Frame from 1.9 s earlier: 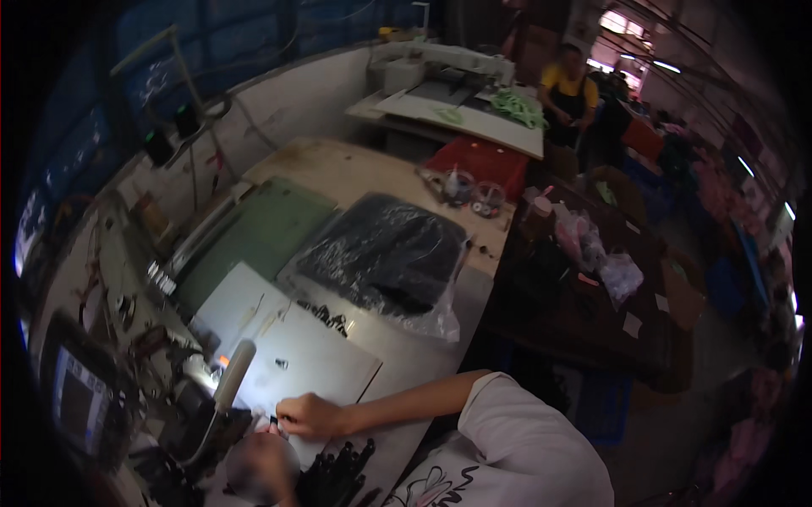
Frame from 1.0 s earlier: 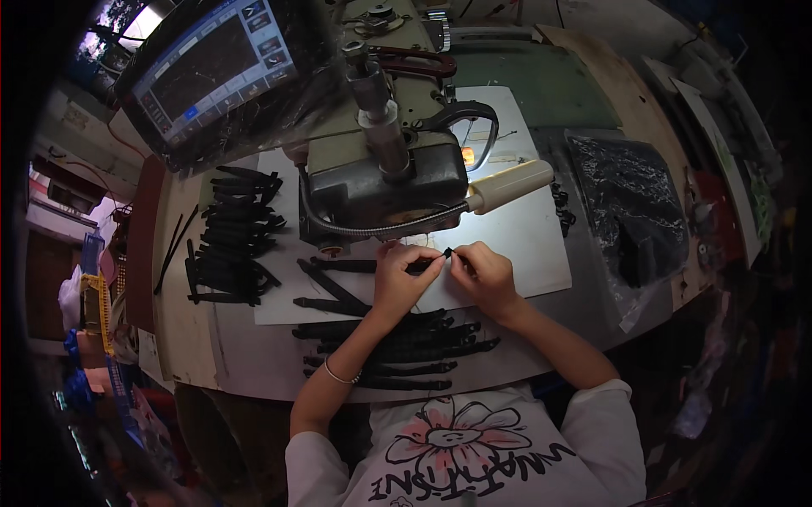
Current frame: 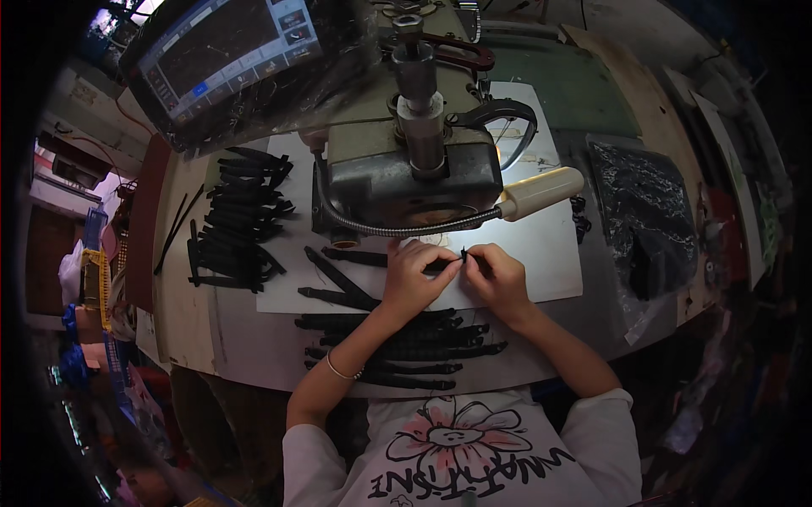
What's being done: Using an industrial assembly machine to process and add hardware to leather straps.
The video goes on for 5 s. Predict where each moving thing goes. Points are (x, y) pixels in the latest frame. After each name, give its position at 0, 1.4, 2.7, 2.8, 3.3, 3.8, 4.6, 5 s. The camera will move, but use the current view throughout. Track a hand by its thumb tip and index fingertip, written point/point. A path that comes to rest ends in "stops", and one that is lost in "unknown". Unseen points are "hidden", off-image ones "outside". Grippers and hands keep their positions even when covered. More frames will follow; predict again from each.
black strap: (384, 260) (379, 253) (366, 238) (370, 239) (371, 239) (370, 241) (376, 240) (378, 240)
small black buckle: (463, 255) (455, 258) (442, 226) (441, 228) (444, 231) hidden hidden hidden
left hand: (457, 267)/(450, 264) (447, 266)/(444, 254) (413, 241)/(429, 227) (416, 244)/(428, 228) (414, 242)/(432, 226) (412, 246)/(428, 232) (404, 266)/(442, 243) (402, 268)/(441, 239)
right hand: (467, 261)/(472, 255) (458, 264)/(460, 260) (448, 224)/(450, 221) (445, 218)/(446, 203) (448, 220)/(453, 200) (454, 231)/(453, 222) (457, 233)/(455, 226) (456, 237)/(456, 226)

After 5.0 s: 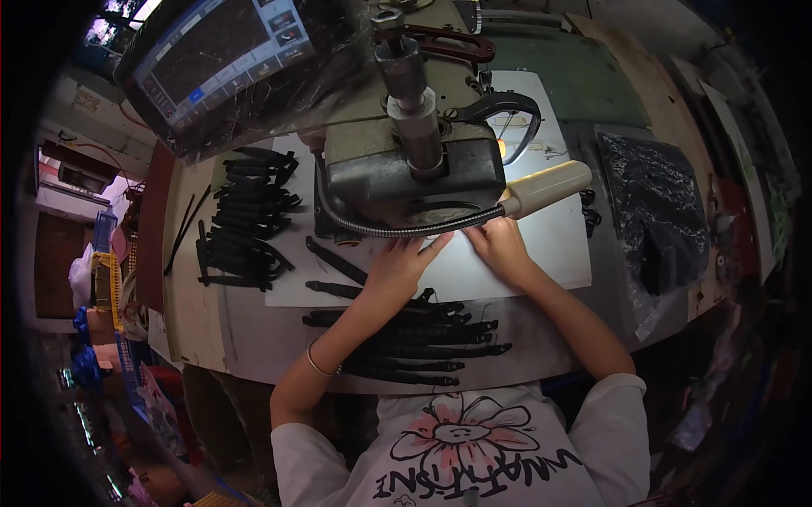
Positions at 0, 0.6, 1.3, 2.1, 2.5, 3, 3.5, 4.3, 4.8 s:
black strap: (384, 236) (386, 230) (411, 265) (362, 306) (378, 287) stops
black strap: hidden hidden hidden hidden (244, 286) (255, 290) (385, 259) (394, 259) (392, 257)
small black buckle: hidden hidden (455, 251) hidden hidden (464, 298) stops
left hand: (409, 263)/(448, 233) (408, 262)/(453, 235) (437, 267)/(430, 253) (404, 298)/(393, 285) (254, 290)/(244, 282) (250, 294)/(245, 293) (436, 266)/(427, 261) (463, 258)/(468, 261) (464, 269)/(456, 256)
right hand: (463, 231)/(463, 220) (462, 232)/(466, 223) (456, 244)/(456, 251) (448, 313)/(428, 290) (437, 320)/(421, 295) (525, 189)/(523, 181) (511, 197)/(512, 186) (482, 253)/(481, 252) (490, 245)/(485, 254)

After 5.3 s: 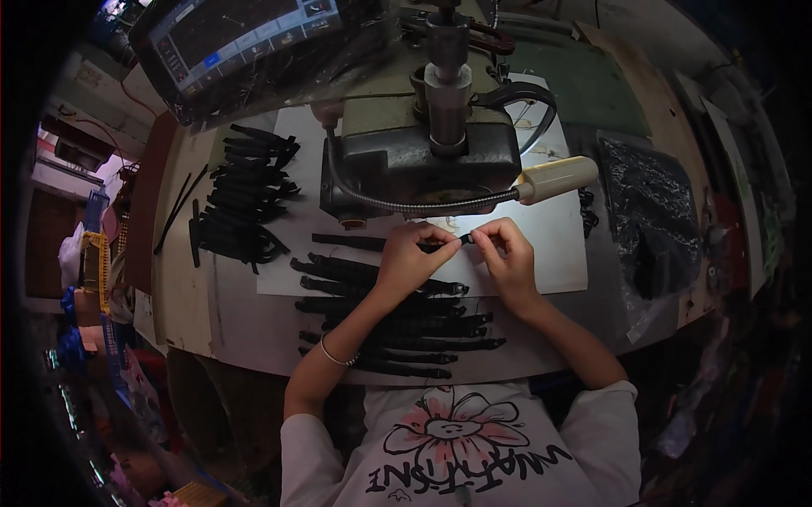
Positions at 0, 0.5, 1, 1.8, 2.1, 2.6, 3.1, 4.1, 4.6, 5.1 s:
black strap: (386, 243) (389, 247) (385, 246) (383, 247) (379, 247) (378, 247) (379, 220) stops
small black buckle: (471, 237) (467, 239) (464, 239) (459, 251) (458, 252) (451, 251) (454, 211) (452, 216) hidden hidden
left hand: (456, 245)/(450, 242) (462, 249)/(454, 247) (453, 247)/(443, 242) (451, 259)/(455, 237) (449, 261)/(443, 249) (447, 262)/(446, 239) (421, 232)/(436, 216) (423, 232)/(446, 214) (418, 231)/(443, 219) (417, 244)/(444, 220)
right hand: (474, 235)/(478, 237) (471, 240)/(477, 239) (471, 239)/(475, 238) (466, 253)/(462, 249) (464, 254)/(462, 249) (455, 256)/(459, 254) (455, 209)/(466, 210) (460, 219)/(468, 216) stops

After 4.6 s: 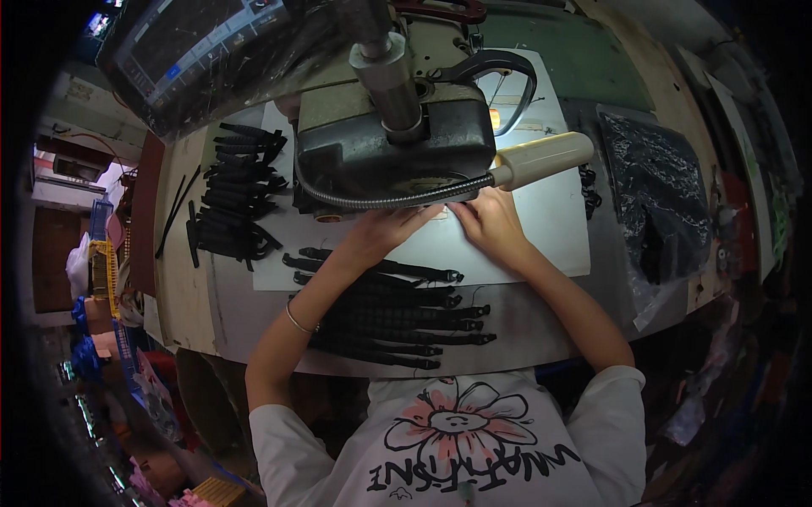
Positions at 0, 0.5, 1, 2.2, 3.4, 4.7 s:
black strap: (374, 209) (375, 209) (375, 207) (388, 203) (370, 261) (370, 261)
small black buckle: hidden hidden hidden (460, 196) (450, 282) hidden
left hand: (410, 219)/(435, 204) (409, 232)/(437, 205) (415, 235)/(437, 204) (429, 237)/(455, 231) (323, 229)/(315, 229) (481, 232)/(477, 238)
right hand: (455, 210)/(459, 205) (455, 205)/(460, 201) (456, 203)/(459, 198) (460, 200)/(471, 199) (500, 229)/(507, 222) (511, 212)/(494, 213)

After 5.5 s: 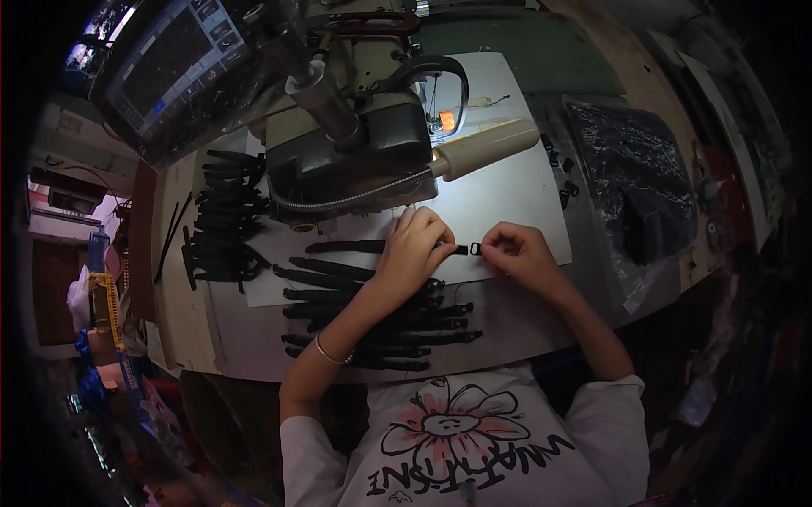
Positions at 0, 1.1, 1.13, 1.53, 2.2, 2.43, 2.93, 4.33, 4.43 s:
black strap: (382, 247) (374, 246) (374, 247) (369, 249) (356, 249) (352, 250) (352, 249) (343, 242) (341, 239)
small black buckle: (476, 248) (461, 232) (463, 232) (455, 236) (441, 256) (431, 253) (429, 252) (420, 229) (423, 211)
left hand: (454, 247)/(446, 238) (450, 242)/(446, 237) (451, 243)/(448, 239) (442, 245)/(437, 241) (427, 262)/(428, 251) (424, 262)/(420, 251) (420, 258)/(417, 252) (412, 243)/(408, 227) (404, 236)/(400, 212)
right hand: (482, 254)/(482, 255) (464, 243)/(475, 245) (463, 243)/(475, 246) (460, 246)/(464, 240) (446, 261)/(442, 251) (441, 257)/(440, 250) (438, 258)/(439, 250) (427, 229)/(427, 229) (429, 209)/(431, 214)

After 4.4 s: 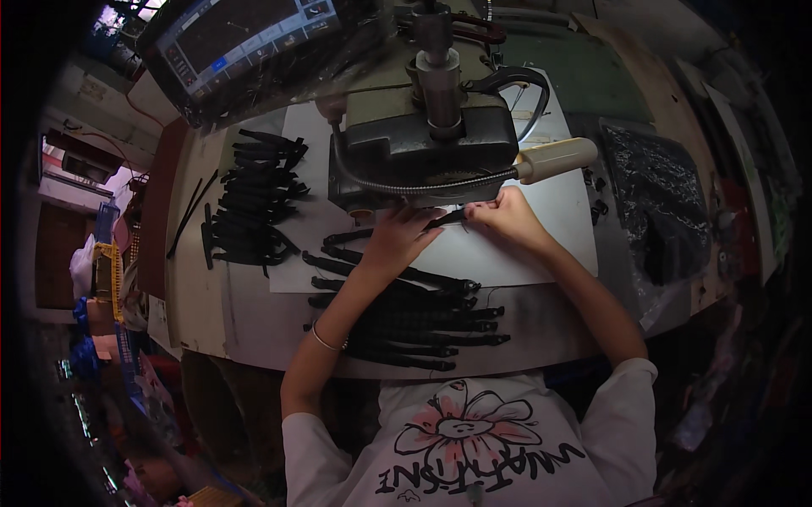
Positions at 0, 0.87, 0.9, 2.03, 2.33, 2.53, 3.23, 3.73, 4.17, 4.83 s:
black strap: (377, 232) (386, 218) (386, 218) (386, 218) (388, 218) (390, 216) (389, 214) (391, 211) (421, 234) (399, 246)
small black buckle: (462, 213) (460, 205) (461, 205) hidden hidden hidden hidden hidden (465, 222) (464, 272)
left hand: (440, 235)/(440, 212) (429, 221)/(441, 205) (429, 221)/(442, 205) (428, 231)/(456, 216) (431, 239)/(455, 216) (432, 242)/(456, 215) (433, 243)/(455, 214) (428, 244)/(455, 216) (441, 236)/(440, 221) (436, 312)/(445, 286)
right hand: (467, 212)/(468, 217) (468, 204)/(473, 203) (469, 205)/(473, 199) (469, 210)/(472, 209) unknown

